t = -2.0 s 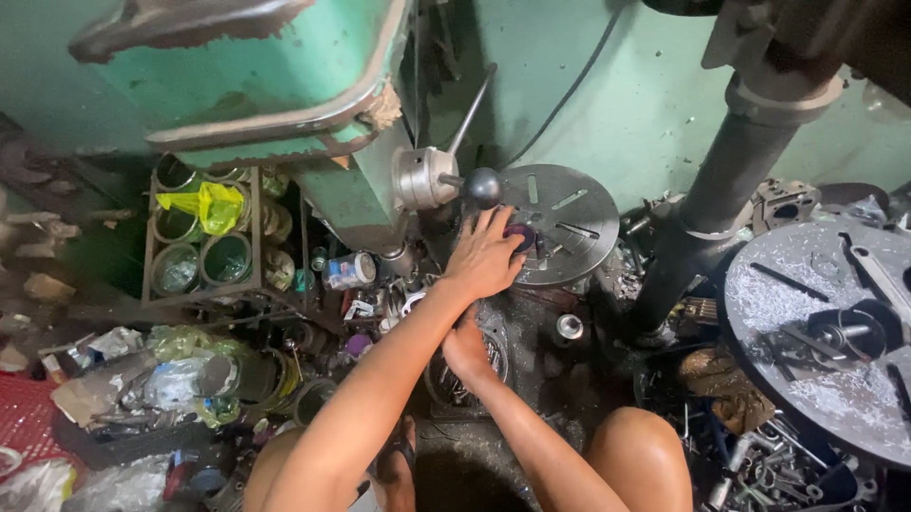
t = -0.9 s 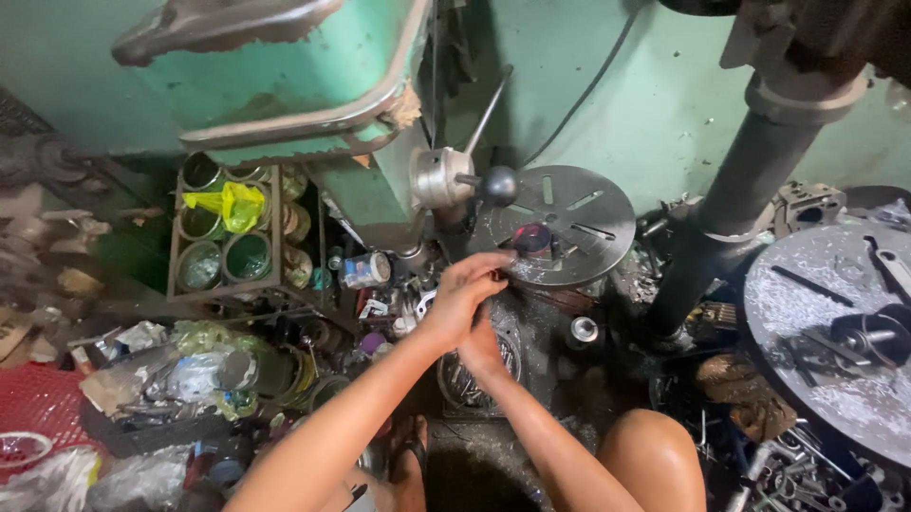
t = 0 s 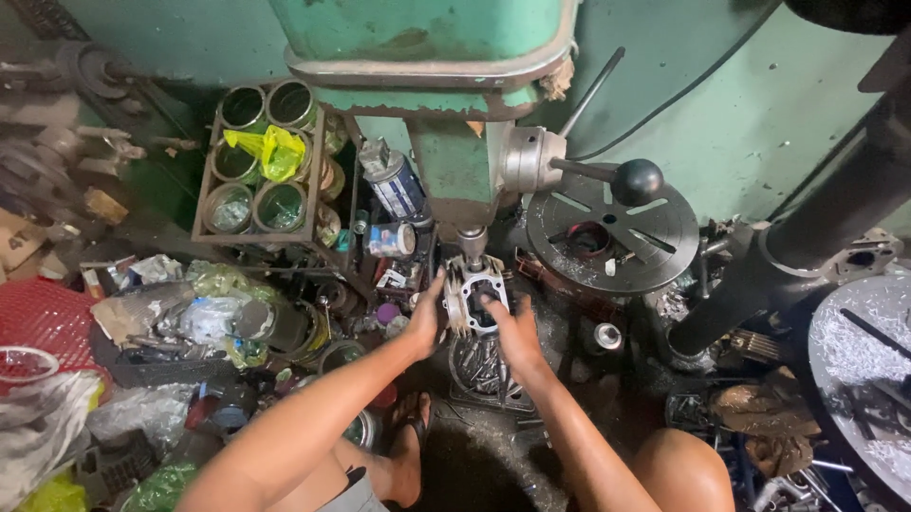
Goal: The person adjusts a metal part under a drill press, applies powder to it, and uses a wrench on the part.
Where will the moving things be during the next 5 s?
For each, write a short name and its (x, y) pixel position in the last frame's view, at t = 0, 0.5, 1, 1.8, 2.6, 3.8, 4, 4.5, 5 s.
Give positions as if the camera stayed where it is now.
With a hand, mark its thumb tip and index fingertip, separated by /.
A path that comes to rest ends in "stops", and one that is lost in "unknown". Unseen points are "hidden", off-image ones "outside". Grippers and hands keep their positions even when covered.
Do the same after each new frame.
left hand: (434, 276)/(441, 289) (445, 219)/(456, 236) (486, 244)/(491, 248) (486, 241)/(482, 257) stops
right hand: (488, 300)/(512, 300) (486, 297)/(522, 297) (485, 295)/(529, 297) (490, 299)/(508, 299) (492, 298)/(518, 296) (498, 294)/(520, 294) (497, 294)/(525, 293) (499, 299)/(518, 295) (492, 291)/(535, 296)

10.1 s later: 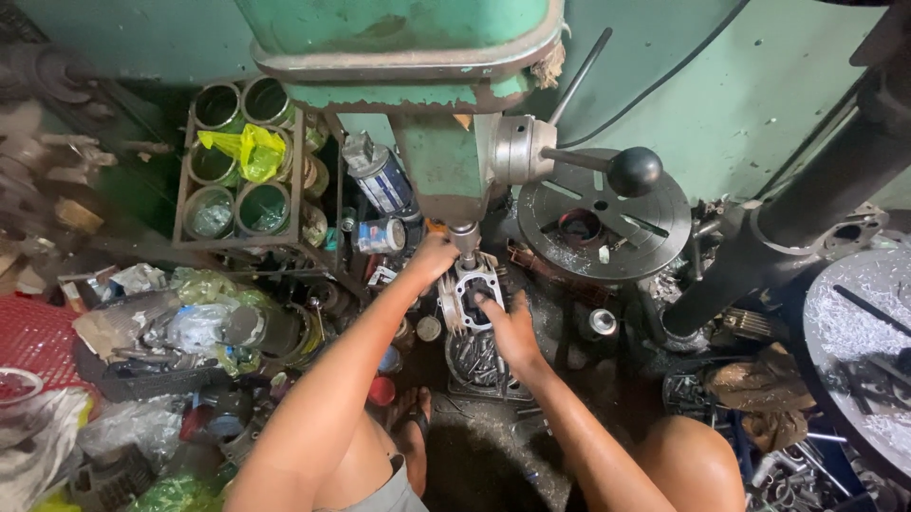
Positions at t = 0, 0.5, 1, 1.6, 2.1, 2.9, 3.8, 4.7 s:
right hand: (476, 296)/(520, 294) (480, 295)/(501, 287) (480, 295)/(515, 291) (477, 296)/(509, 293) (478, 302)/(509, 294) (482, 291)/(506, 286) (475, 292)/(520, 291) (476, 299)/(510, 294)

